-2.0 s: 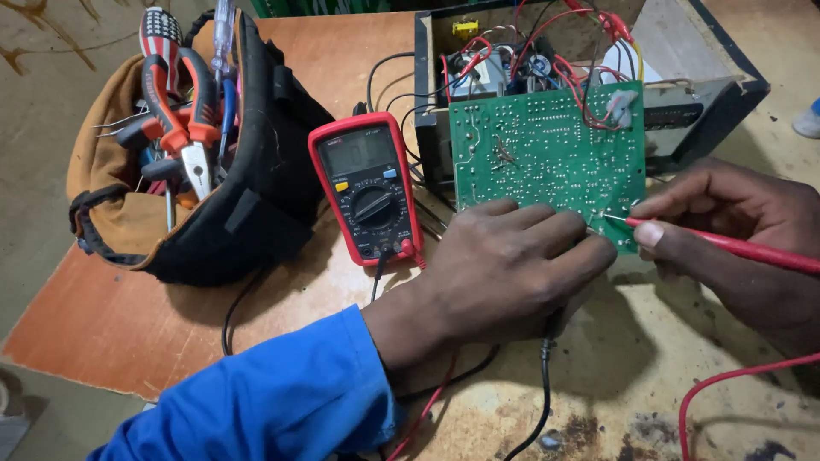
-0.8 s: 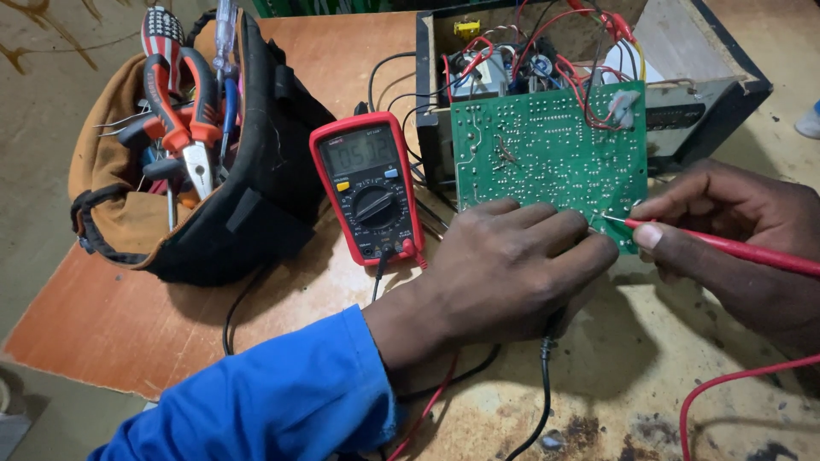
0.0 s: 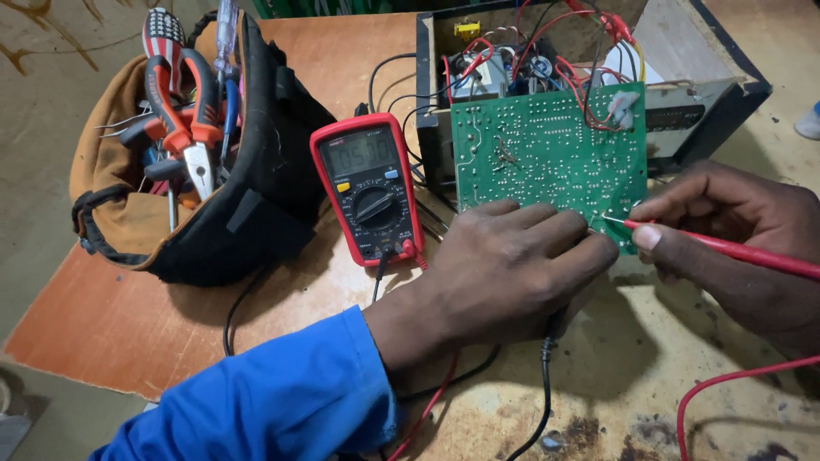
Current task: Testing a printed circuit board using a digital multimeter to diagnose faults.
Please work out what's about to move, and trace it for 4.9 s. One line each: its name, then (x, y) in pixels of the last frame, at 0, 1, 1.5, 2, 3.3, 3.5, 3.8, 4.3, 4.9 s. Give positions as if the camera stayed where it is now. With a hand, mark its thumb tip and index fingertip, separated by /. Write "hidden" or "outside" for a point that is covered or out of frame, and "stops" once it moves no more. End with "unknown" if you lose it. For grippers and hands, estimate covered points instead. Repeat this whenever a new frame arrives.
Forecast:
red multimeter probe: (730, 248) (733, 250) (736, 243) (736, 242) (734, 242) (734, 242) (733, 241) (735, 243) (729, 217)
black multimeter probe: (557, 312) (557, 314) (557, 312) (557, 313) (548, 316) (547, 315) (549, 313) (546, 314) (523, 275)
left hand: (592, 250)/(587, 254) (589, 248)/(585, 255) (595, 246)/(589, 252) (592, 244)/(585, 251) (595, 256)/(588, 256) (599, 262)/(592, 255) (595, 259)/(590, 254) (598, 261)/(588, 257) (581, 232)/(586, 213)
right hand: (635, 235)/(639, 221) (635, 236)/(636, 223) (642, 226)/(646, 211) (640, 224)/(646, 215) (641, 224)/(646, 213) (641, 225)/(645, 212) (642, 224)/(646, 214) (639, 223)/(646, 212) (659, 209)/(646, 188)

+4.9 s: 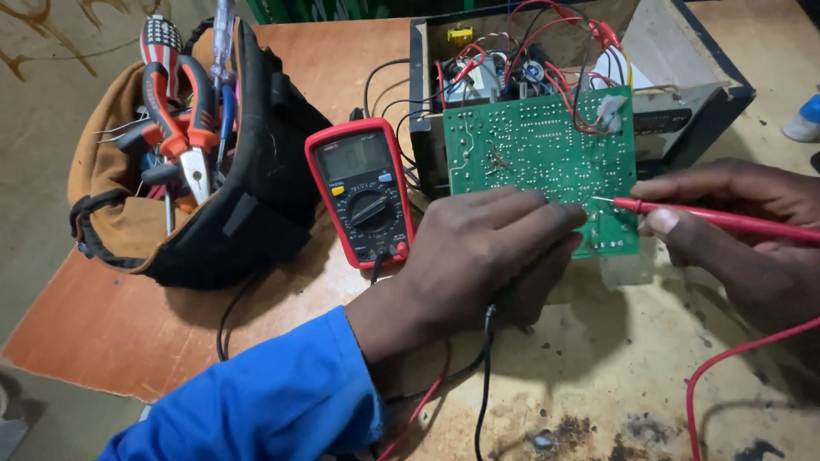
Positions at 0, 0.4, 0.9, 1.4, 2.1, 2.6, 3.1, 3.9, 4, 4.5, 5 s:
red multimeter probe: (720, 219) (716, 224) (712, 231) (709, 246) (707, 247) (700, 250) (694, 257) (693, 260) (696, 256) (629, 191) (662, 157)
black multimeter probe: (519, 277) (529, 285) (523, 287) (520, 283) (522, 281) (523, 281) (522, 282) (526, 283) (520, 275) (468, 166) (464, 162)
left hand: (575, 234)/(579, 215) (543, 256)/(554, 249) (552, 257)/(553, 249) (561, 250)/(554, 245) (570, 245)/(563, 239) (557, 262)/(559, 242) (561, 257)/(557, 243) (553, 271)/(552, 244) (578, 247)/(570, 223) (521, 139)/(517, 113) (517, 143)/(517, 126)
right hand: (652, 211)/(639, 190) (649, 218)/(639, 199) (640, 223)/(635, 203) (624, 233)/(632, 210) (625, 232)/(630, 213) (623, 234)/(628, 214) (622, 239)/(628, 215) (623, 239)/(633, 208) (629, 233)/(639, 205) (564, 173)/(567, 141) (595, 128)/(584, 125)

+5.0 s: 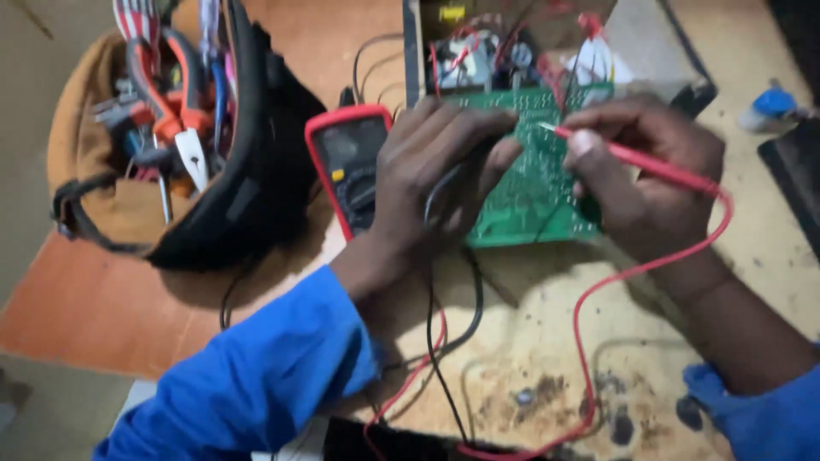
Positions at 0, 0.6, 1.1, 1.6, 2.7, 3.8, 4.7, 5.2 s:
red multimeter probe: (634, 158) (585, 184) (648, 178) (640, 193) (629, 217) (628, 213) (622, 215) (639, 199)
black multimeter probe: (466, 161) (448, 159) (470, 244) (479, 252) (476, 255) (474, 254) (476, 253) (467, 255)
left hand: (515, 147)/(514, 131) (484, 139)/(489, 123) (514, 205)/(506, 204) (517, 210)/(504, 215) (517, 220)/(502, 216) (521, 227)/(497, 215) (517, 220)/(496, 215) (519, 229)/(502, 221)
right hand: (579, 129)/(569, 125) (523, 190)/(534, 152) (601, 156)/(577, 160) (577, 189)/(570, 190) (568, 214)/(563, 205) (566, 204)/(561, 200) (564, 211)/(558, 204) (573, 189)/(569, 187)

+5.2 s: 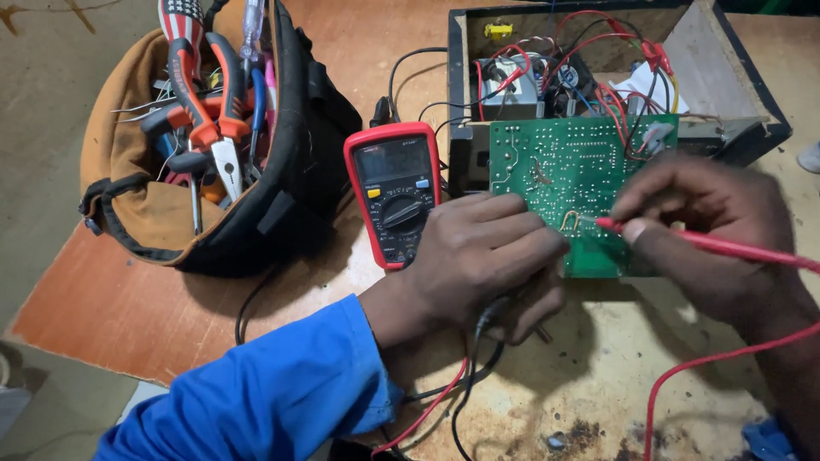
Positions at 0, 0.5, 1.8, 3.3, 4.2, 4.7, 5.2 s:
red multimeter probe: (698, 241) (705, 220) (691, 236) stops
black multimeter probe: (509, 292) (517, 252) (521, 258) stops
left hand: (571, 270)/(549, 258) (562, 216)/(553, 216) (556, 228)/(549, 231) (551, 227)/(541, 230) (548, 232)/(537, 234) stops
right hand: (622, 222)/(618, 220) (626, 203)/(634, 198) (616, 212)/(622, 212) (615, 210)/(617, 208) (614, 209)/(617, 210) (620, 212)/(621, 211) (619, 211)/(626, 210)

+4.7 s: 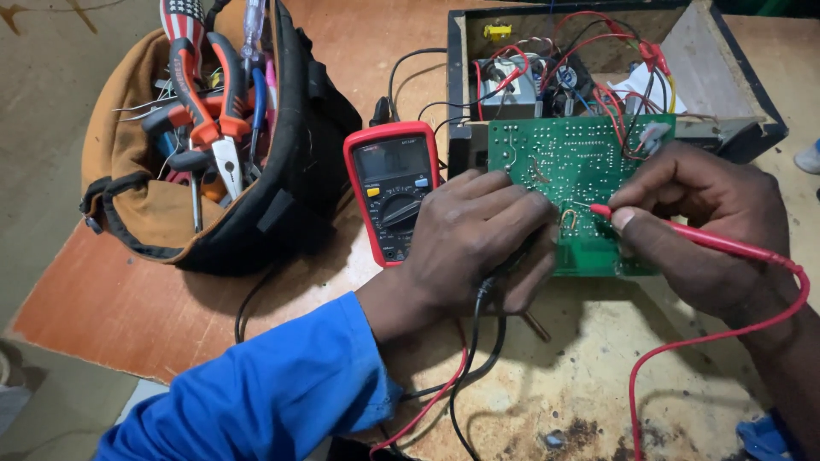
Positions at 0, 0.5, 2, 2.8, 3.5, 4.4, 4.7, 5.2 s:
red multimeter probe: (688, 233) (689, 234) (682, 235) (683, 235) (683, 233) (685, 209) stops
black multimeter probe: (515, 255) (514, 257) (512, 275) (514, 276) (515, 274) (517, 264) stops
right hand: (617, 212)/(618, 211) (615, 210)/(622, 209) (612, 213)/(612, 210) (612, 212)/(617, 205) (610, 212)/(615, 208) (615, 200)/(600, 190) stops

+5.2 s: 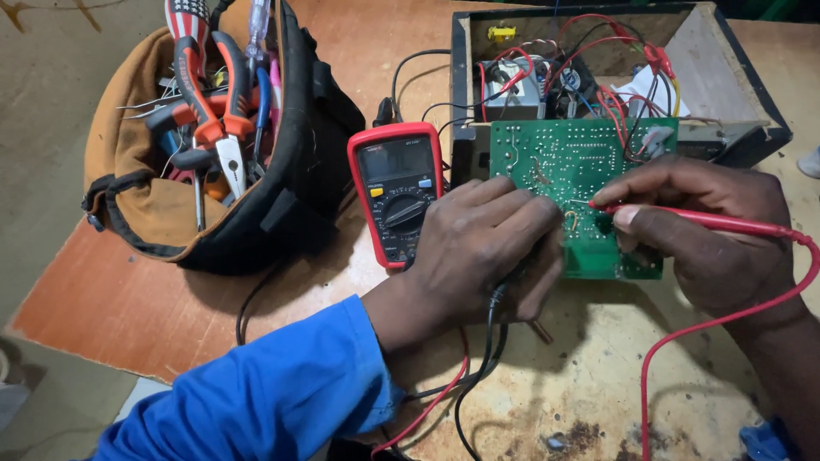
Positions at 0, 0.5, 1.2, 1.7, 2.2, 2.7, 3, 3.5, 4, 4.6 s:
red multimeter probe: (687, 216) (689, 200) (702, 186) (657, 197) (639, 208) (638, 209) (637, 210) (632, 207) (639, 210) (644, 212)
black multimeter probe: (519, 265) (485, 201) (516, 201) (520, 198) (518, 203) (525, 206) (524, 207) (523, 208) (527, 213) (531, 218)
left hand: (548, 239)/(536, 235) (526, 166)/(529, 155) (551, 188)/(561, 149) (550, 192)/(553, 159) (547, 191)/(552, 162) (548, 197)/(554, 165) (550, 199)/(556, 164) (548, 197)/(555, 163) (551, 204)/(557, 173) (555, 205)/(568, 164)
right hand: (617, 207)/(602, 196) (621, 187)/(628, 177) (648, 160)/(660, 150) (621, 176)/(628, 159) (606, 189)/(613, 163) (605, 192)/(614, 170) (604, 194)/(612, 170) (599, 193)/(606, 174) (605, 193)/(614, 170) (617, 190)/(629, 168)

